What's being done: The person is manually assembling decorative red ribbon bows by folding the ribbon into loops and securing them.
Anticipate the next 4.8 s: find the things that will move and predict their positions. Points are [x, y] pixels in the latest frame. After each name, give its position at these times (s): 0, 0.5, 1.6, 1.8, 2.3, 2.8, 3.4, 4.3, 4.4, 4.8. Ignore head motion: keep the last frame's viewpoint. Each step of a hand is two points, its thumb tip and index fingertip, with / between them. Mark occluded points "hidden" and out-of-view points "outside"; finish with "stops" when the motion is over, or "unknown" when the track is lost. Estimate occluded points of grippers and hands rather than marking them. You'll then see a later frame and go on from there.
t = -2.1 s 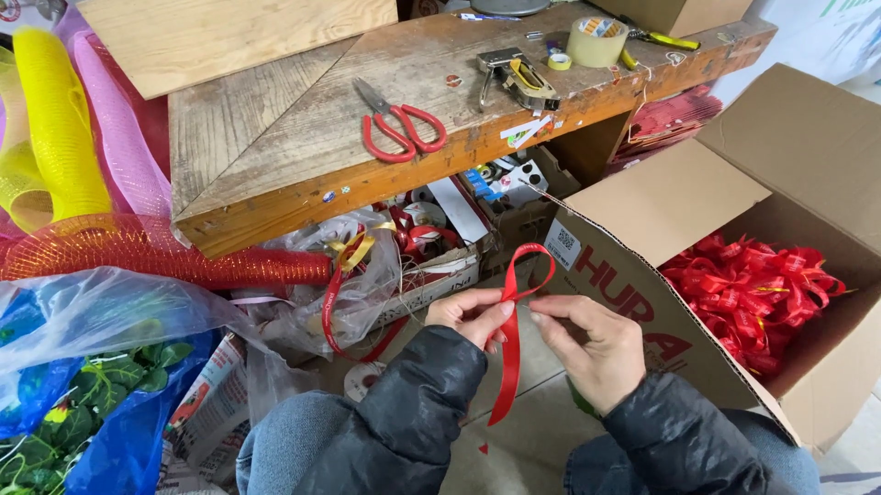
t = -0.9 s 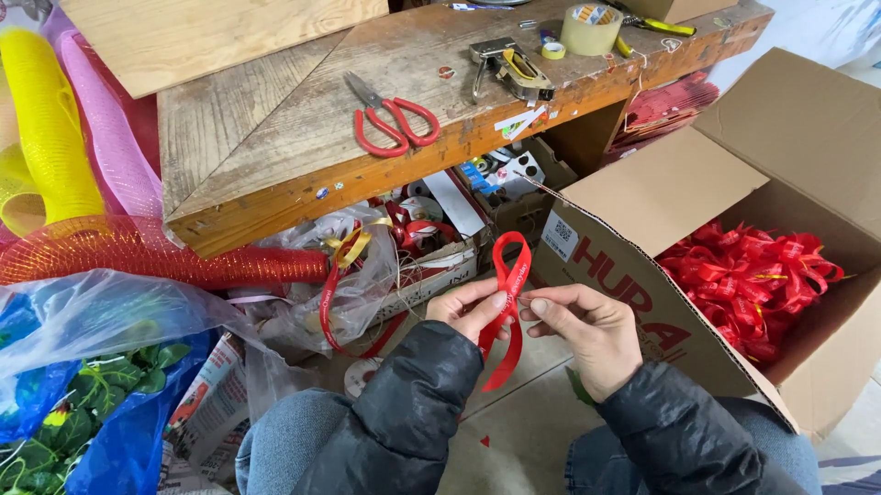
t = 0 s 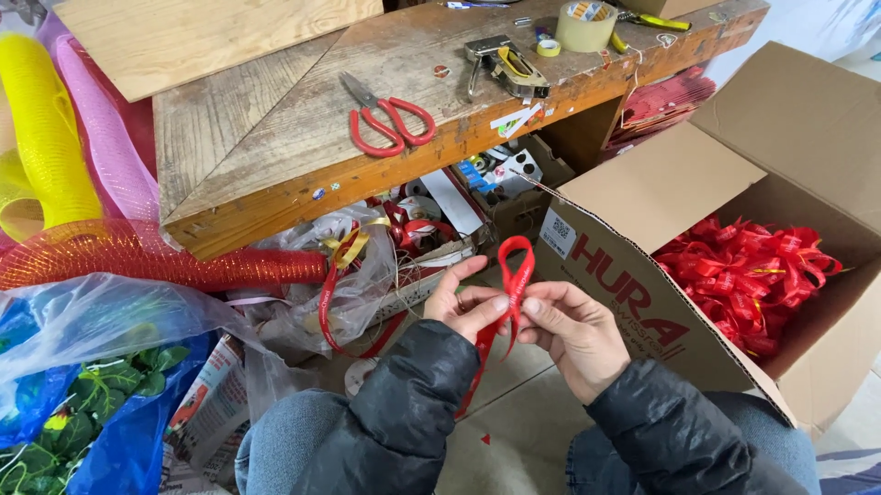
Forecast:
red ribbon bow: [513, 300] [523, 304] [552, 305] [551, 303] [548, 307] [546, 306] [535, 309] [595, 321] [616, 322] [614, 311]
left hand: [507, 303]/[483, 261] [515, 314]/[480, 254] [503, 307]/[511, 296] [509, 320]/[511, 293] [509, 323]/[513, 286] [512, 322]/[516, 276] [522, 327]/[519, 280] [511, 291]/[542, 306] [510, 302]/[540, 345] [485, 315]/[485, 310]
right hand: [527, 302]/[524, 294] [525, 305]/[514, 294] [543, 300]/[536, 293] [542, 301]/[536, 294] [530, 304]/[530, 296] [533, 304]/[533, 296] [520, 309]/[521, 298] [581, 333]/[573, 339] [606, 336]/[604, 345] [604, 331]/[615, 337]

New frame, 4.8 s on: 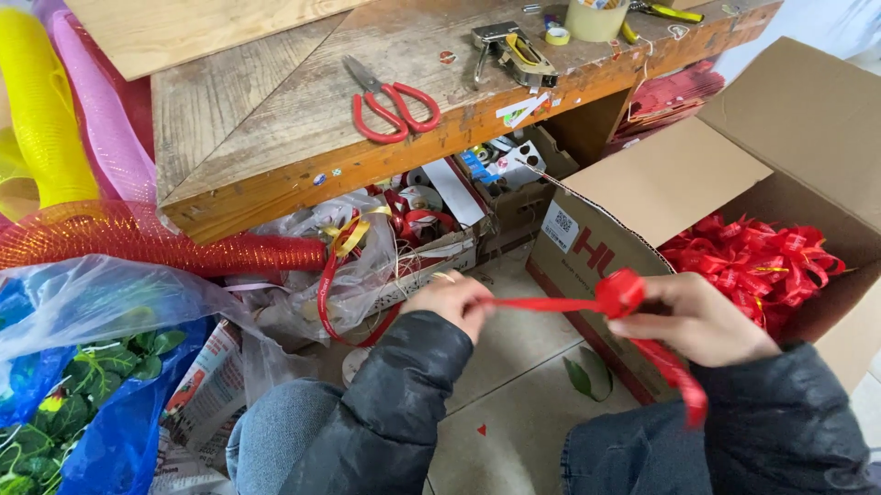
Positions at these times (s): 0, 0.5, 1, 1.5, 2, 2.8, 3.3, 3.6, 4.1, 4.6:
red ribbon bow: [624, 308] [629, 275] [621, 277] [764, 60] [567, 273] [564, 274] [565, 278] [560, 280] [552, 280] [559, 285]
left hand: [491, 309]/[491, 303] [459, 270]/[468, 238] [483, 289]/[501, 274] [584, 92]/[574, 32] [534, 289]/[533, 260] [535, 291]/[530, 250] [543, 295]/[539, 254] [542, 298]/[541, 259] [528, 302]/[536, 264] [536, 314]/[540, 254]
right hand: [613, 328]/[623, 335] [622, 291]/[615, 278] [602, 288]/[600, 285] [729, 92]/[741, 58] [555, 284]/[545, 268] [554, 275]/[548, 266] [558, 282]/[551, 271] [553, 284]/[549, 264] [531, 289]/[533, 278] [528, 290]/[536, 284]

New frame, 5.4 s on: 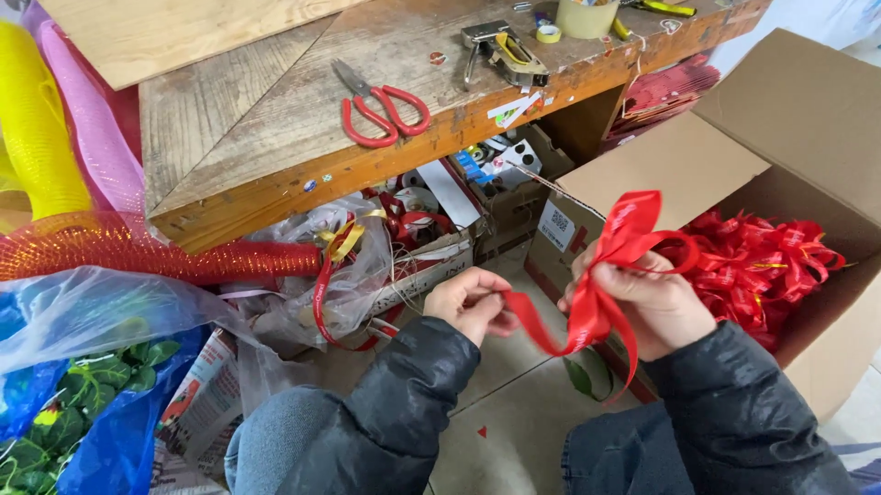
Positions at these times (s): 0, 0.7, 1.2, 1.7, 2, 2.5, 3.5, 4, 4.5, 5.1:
red ribbon bow: [606, 271] [557, 292] [549, 295] [553, 291] [545, 296] [548, 299] [610, 324] [608, 295] [603, 284] [575, 290]
left hand: [501, 297]/[510, 291] [509, 310]/[513, 274] [511, 313]/[519, 272] [525, 307]/[523, 260] [531, 316]/[526, 266] [535, 321]/[533, 269] [468, 303]/[470, 294] [474, 306]/[479, 259] [559, 316]/[552, 273] [532, 316]/[523, 272]
right hand: [589, 268]/[581, 260] [545, 297]/[546, 290] [530, 303]/[535, 298] [532, 291]/[538, 289] [523, 303]/[529, 297] [526, 302]/[517, 280] [593, 343]/[614, 353] [597, 305]/[597, 301] [584, 292]/[585, 286] [560, 302]/[554, 286]

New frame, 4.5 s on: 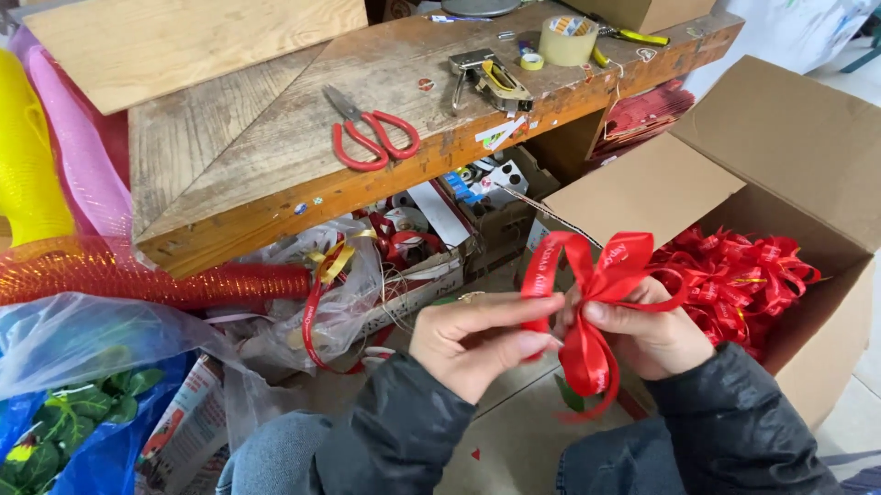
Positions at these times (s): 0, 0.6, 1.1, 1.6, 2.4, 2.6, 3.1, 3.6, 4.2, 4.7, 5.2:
red ribbon bow: [589, 302] [563, 308] [555, 313] [549, 314] [539, 314] [536, 319] [736, 242] [699, 275] [597, 281] [600, 288] [571, 300]
left hand: [548, 335]/[541, 292] [522, 335]/[512, 291] [515, 337]/[517, 292] [519, 338]/[516, 295] [505, 337]/[518, 297] [507, 337]/[520, 298] [508, 364]/[511, 328] [527, 268]/[555, 251] [515, 298]/[541, 317] [523, 331]/[525, 329] [519, 325]/[519, 286]
right hand: [572, 310]/[572, 304] [549, 320]/[543, 304] [548, 318]/[532, 312] [544, 321]/[530, 313] [516, 326]/[518, 316] [513, 324]/[515, 313] [711, 226]/[719, 225] [684, 275]/[674, 263] [581, 289]/[575, 275] [580, 299]/[572, 287] [561, 308]/[550, 304]

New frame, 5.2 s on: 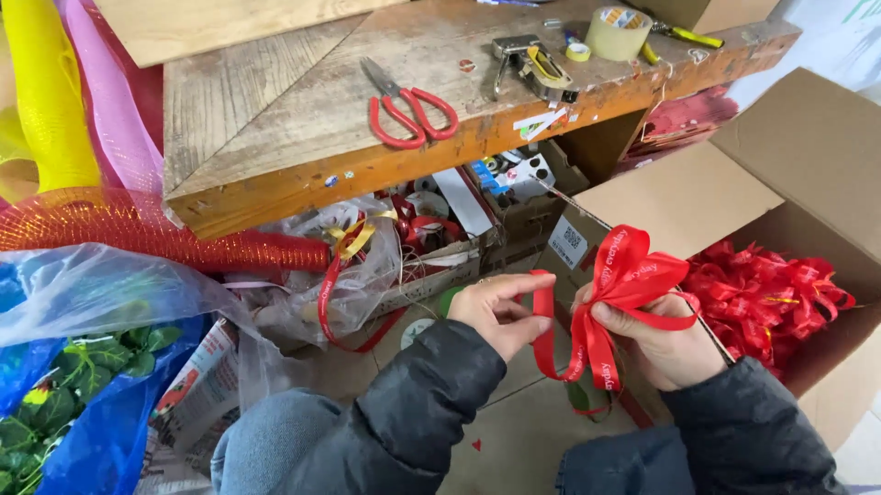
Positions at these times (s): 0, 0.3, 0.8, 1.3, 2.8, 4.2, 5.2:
red ribbon bow: [606, 300] [600, 300] [591, 304] [598, 300] [676, 363] [605, 303] [594, 305]
left hand: [548, 321]/[551, 281] [548, 324]/[553, 281] [547, 332]/[555, 282] [549, 331]/[550, 273] [541, 363]/[553, 351] [543, 324]/[545, 277] [549, 332]/[551, 284]
right hand: [595, 307]/[582, 302] [590, 313]/[583, 295] [564, 314]/[570, 289] [568, 310]/[574, 293] [656, 394]/[646, 387] [592, 312]/[576, 304] [585, 311]/[573, 306]

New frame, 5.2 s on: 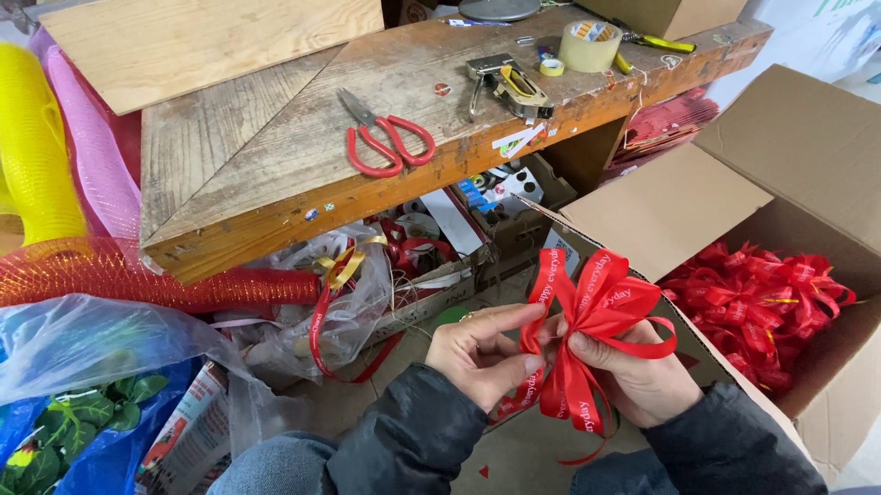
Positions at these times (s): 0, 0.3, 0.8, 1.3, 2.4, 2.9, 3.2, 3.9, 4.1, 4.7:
red ribbon bow: [582, 330] [576, 330] [567, 326] [575, 326] [617, 311] [590, 321] [585, 319] [578, 319] [585, 316] [563, 330]
left hand: [539, 361]/[537, 311] [542, 362]/[543, 312] [527, 356]/[541, 311] [533, 370]/[533, 289] [516, 313]/[512, 280] [520, 336]/[527, 300] [521, 341]/[535, 308] [525, 343]/[536, 301] [529, 343]/[533, 296] [525, 351]/[544, 305]
right hand: [572, 338]/[561, 332] [568, 338]/[557, 330] [556, 339]/[557, 333] [558, 329]/[566, 327] [600, 320]/[591, 310] [571, 331]/[565, 318] [569, 327]/[562, 319] [559, 327]/[561, 322] [566, 324]/[560, 316] [543, 337]/[535, 317]

